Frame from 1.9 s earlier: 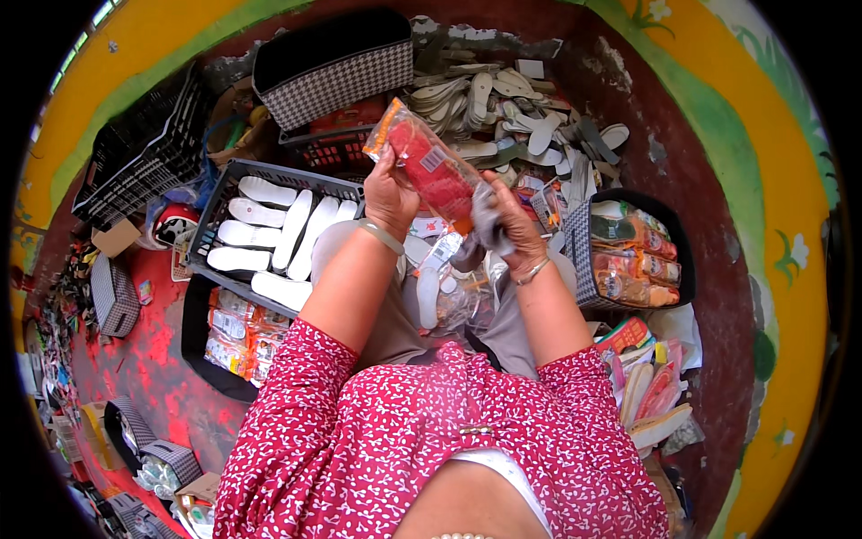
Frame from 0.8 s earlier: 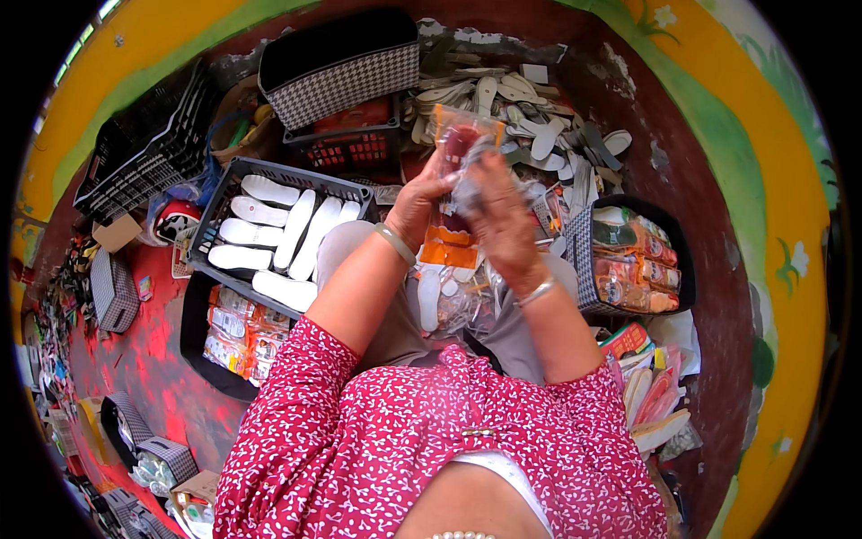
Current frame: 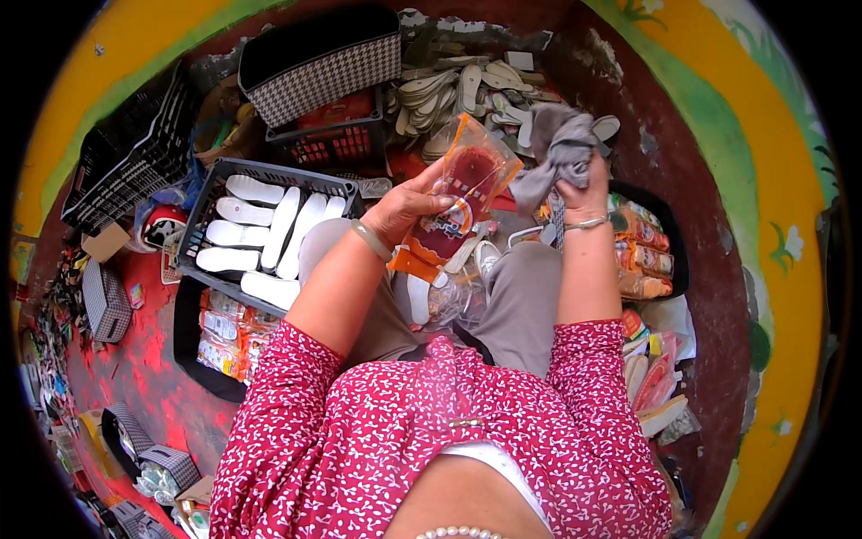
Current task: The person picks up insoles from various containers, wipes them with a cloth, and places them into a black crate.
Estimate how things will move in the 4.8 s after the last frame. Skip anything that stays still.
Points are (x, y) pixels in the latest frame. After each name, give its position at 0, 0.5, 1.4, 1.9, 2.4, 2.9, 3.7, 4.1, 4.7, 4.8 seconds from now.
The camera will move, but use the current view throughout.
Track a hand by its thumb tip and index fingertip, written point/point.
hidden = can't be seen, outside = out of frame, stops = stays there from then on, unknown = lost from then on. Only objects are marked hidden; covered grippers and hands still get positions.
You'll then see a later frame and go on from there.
red insoles in orange-trimmed plastic packet: (455, 199) (460, 217) (447, 171) (406, 154) (443, 157) (422, 141) (458, 169) (426, 151) (398, 146) (390, 144)
grey wiping cloth: (559, 152) (515, 152) (435, 167) (417, 222) (509, 137) (437, 170) (463, 152) (424, 165) (415, 236) (438, 246)
left hand: (451, 204)/(467, 156) (466, 208)/(477, 182) (417, 151)/(449, 151) (380, 144)/(417, 131) (428, 159)/(445, 151) (412, 153)/(431, 147) (444, 173)/(459, 162) (401, 147)/(433, 142) (392, 145)/(413, 131) (384, 142)/(403, 126)
right hand: (578, 129)/(551, 122) (498, 162)/(500, 147) (438, 188)/(431, 160) (432, 247)/(411, 220) (524, 129)/(529, 99) (442, 205)/(428, 174) (480, 172)/(473, 137) (441, 185)/(424, 158) (429, 243)/(413, 216) (451, 231)/(440, 215)

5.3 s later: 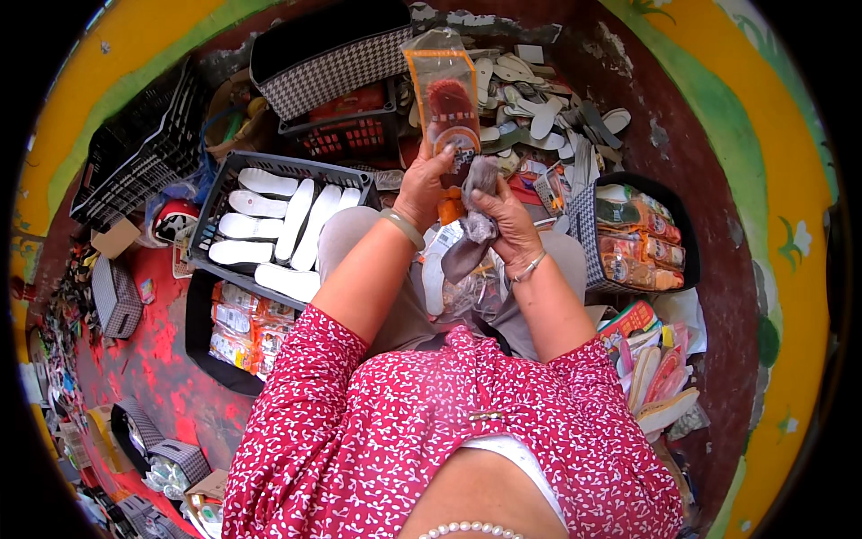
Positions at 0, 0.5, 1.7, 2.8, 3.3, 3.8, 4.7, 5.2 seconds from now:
red insoles in orange-trimmed plastic packet: (450, 124) (437, 156) (478, 206) (474, 218) (481, 199) (460, 177) (635, 246) (639, 242)
grey wiping cloth: (475, 216) (487, 220) (517, 209) (567, 171) (547, 205) (488, 244) (595, 273) (608, 266)
left hand: (448, 144)/(452, 124) (438, 134)/(439, 125) (488, 197)/(492, 185) (495, 207)/(499, 198) (486, 195)/(496, 174) (447, 149)/(453, 133) (439, 148)/(456, 147) (441, 152)/(457, 151)
right hand: (481, 191)/(477, 171) (479, 219)/(478, 196) (530, 189)/(517, 174) (562, 175)/(561, 150) (557, 175)/(558, 153) (465, 225)/(470, 227) (619, 248)/(613, 248) (616, 251)/(623, 234)

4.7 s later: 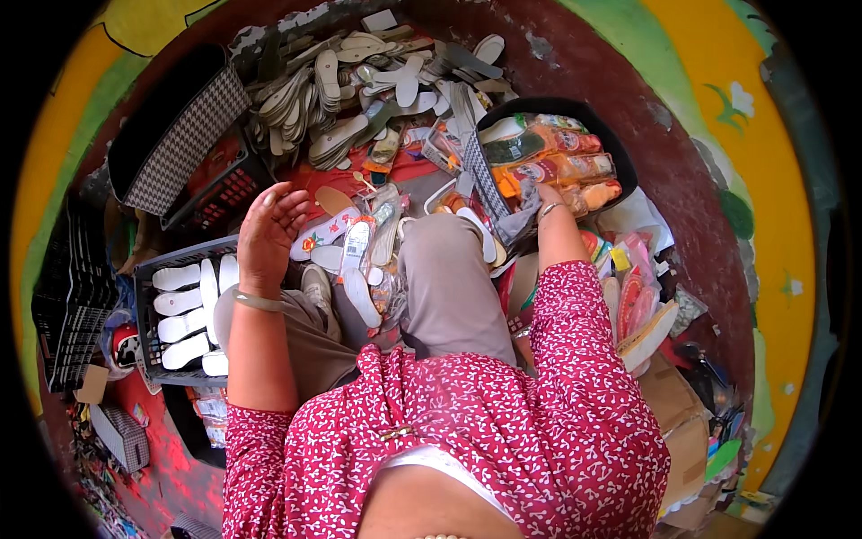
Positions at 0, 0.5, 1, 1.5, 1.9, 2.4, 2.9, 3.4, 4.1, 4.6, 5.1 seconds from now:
grey wiping cloth: (521, 216) (530, 205) (528, 205) (466, 175) (451, 178) (449, 188) (460, 176) (377, 132) (356, 110) (321, 147) (331, 129)
white insoles in orange-trimmed plastic packet: (356, 247) (356, 247) (356, 247) (356, 247) (356, 247) (357, 232) (321, 203) (290, 180) (311, 214) (308, 230) (315, 220)
left hand: (264, 199)/(286, 184) (268, 202)/(287, 188) (250, 201)/(270, 186) (256, 168)/(275, 166) (343, 246)/(340, 245) (361, 252)/(345, 240) (323, 204)/(329, 198) (251, 135)/(306, 117) (336, 198)/(341, 152) (329, 198)/(345, 172) (340, 199)/(349, 160)
right hand: (536, 180)/(530, 183) (531, 186)/(533, 165) (522, 193)/(525, 170) (467, 96)/(457, 101) (459, 111)/(443, 120) (458, 120)/(437, 131) (473, 118)/(445, 127) (385, 119)/(390, 82) (367, 93)/(357, 91) (327, 124)/(317, 106) (324, 121)/(333, 115)

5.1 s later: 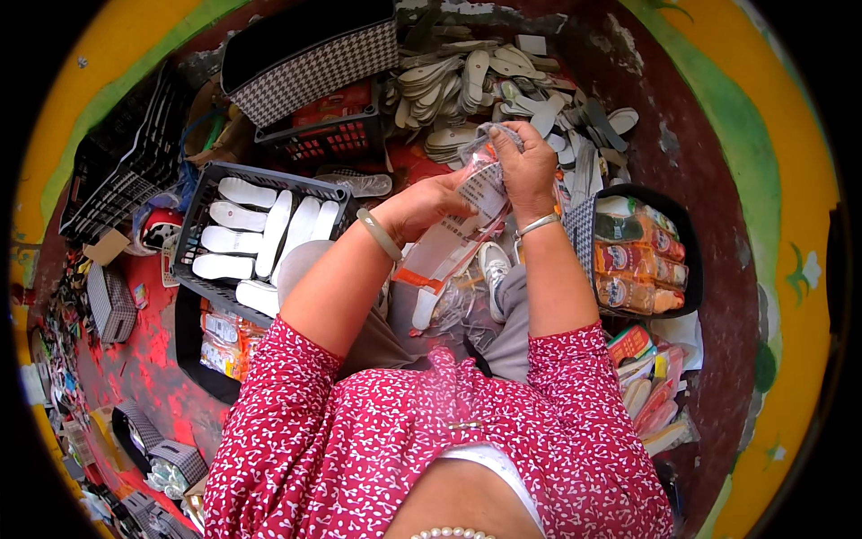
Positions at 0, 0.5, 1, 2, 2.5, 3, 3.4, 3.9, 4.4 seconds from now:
grey wiping cloth: (490, 141) (531, 144) (500, 150) (560, 155) (520, 194) (534, 153) (544, 150) (597, 153) (489, 128)
white insoles in orange-trimmed plastic packet: (454, 226) (462, 220) (454, 219) (450, 194) (469, 211) (474, 213) (474, 213) (459, 202) (472, 215)
left hand: (474, 214)/(493, 178) (470, 221)/(494, 177) (463, 206)/(481, 180) (457, 193)/(472, 156) (471, 215)/(492, 168) (477, 207)/(492, 173) (481, 206)/(496, 170) (468, 201)/(480, 146) (483, 217)/(502, 167)
right hand: (489, 131)/(496, 129) (550, 127)/(535, 128) (509, 151)/(498, 119) (587, 129)/(555, 123) (524, 144)/(504, 141) (514, 162)/(513, 139) (529, 152)/(531, 136) (632, 143)/(613, 127) (517, 136)/(505, 130)

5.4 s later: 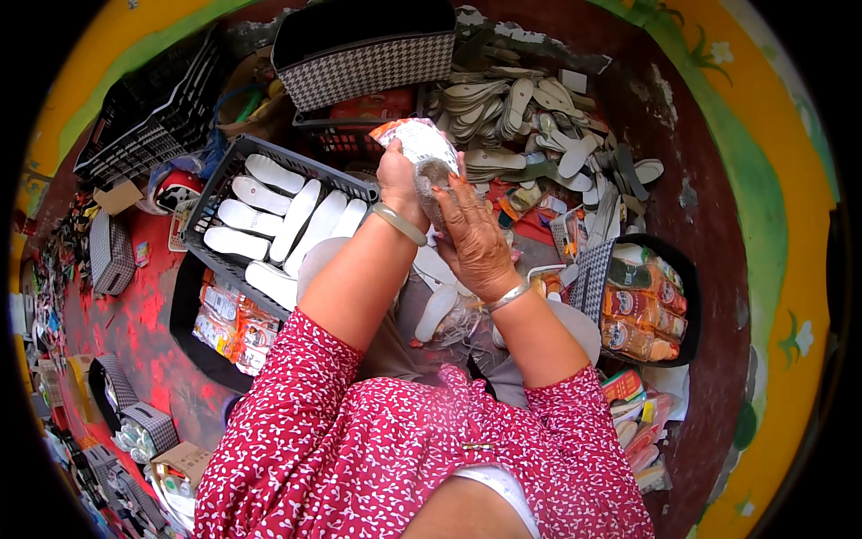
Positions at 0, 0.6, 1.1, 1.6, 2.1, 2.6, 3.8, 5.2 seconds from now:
grey wiping cloth: (434, 186) (479, 246) (529, 157) (503, 140) (486, 157) (529, 225) (518, 151) (420, 204)
white insoles in orange-trimmed plastic packet: (420, 148) (456, 137) (453, 151) (499, 207) (475, 239) (488, 240) (487, 225) (419, 150)
left hand: (394, 139)/(434, 128) (438, 122)/(462, 111) (421, 116)/(474, 116) (493, 169)/(526, 170) (507, 213)/(526, 177) (501, 218)/(525, 186) (495, 210)/(520, 179) (376, 119)/(407, 103)
right hand: (445, 229)/(438, 188) (511, 182)/(501, 166) (530, 190)/(532, 149) (508, 173)/(523, 141) (510, 177)/(509, 149) (548, 164)/(538, 165) (530, 165)/(524, 160) (453, 238)/(432, 213)

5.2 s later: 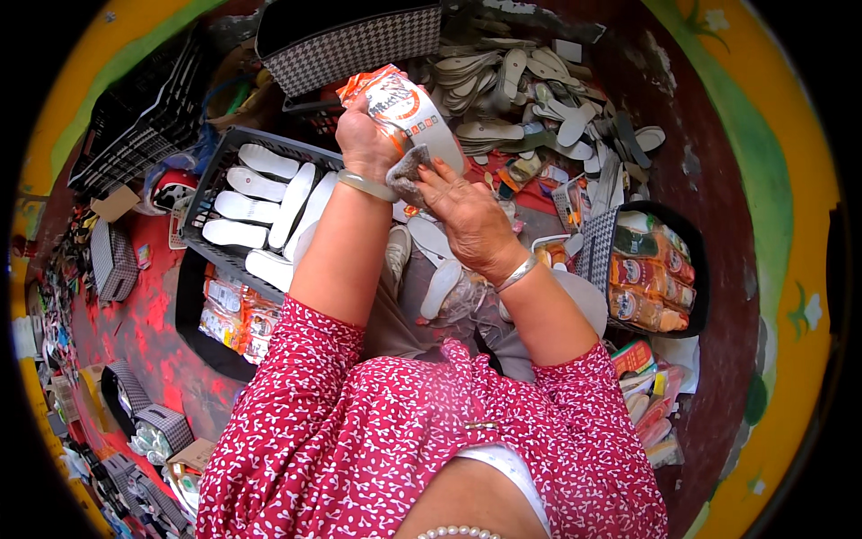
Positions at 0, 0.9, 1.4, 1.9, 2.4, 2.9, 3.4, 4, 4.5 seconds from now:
grey wiping cloth: (409, 175) (560, 165) (465, 132) (506, 154) (467, 185) (504, 166) (499, 208) (558, 151) (528, 153)
white insoles in orange-trimmed plastic packet: (407, 121) (446, 144) (478, 161) (496, 147) (446, 135) (463, 95) (433, 83) (470, 117) (486, 123)
left hand: (361, 94)/(392, 76) (408, 92)/(436, 83) (441, 102)/(467, 94) (488, 124)/(502, 114) (415, 88)/(440, 84) (394, 76)/(453, 68) (414, 79)/(431, 68) (460, 99)/(475, 89) (479, 112)/(492, 103)
right hand: (446, 208)/(422, 183) (570, 144)/(581, 117) (508, 141)/(518, 123) (500, 154)/(502, 135) (473, 181)/(461, 162) (512, 165)/(494, 155) (507, 156)/(489, 155) (608, 146)/(559, 124) (517, 167)/(516, 141)

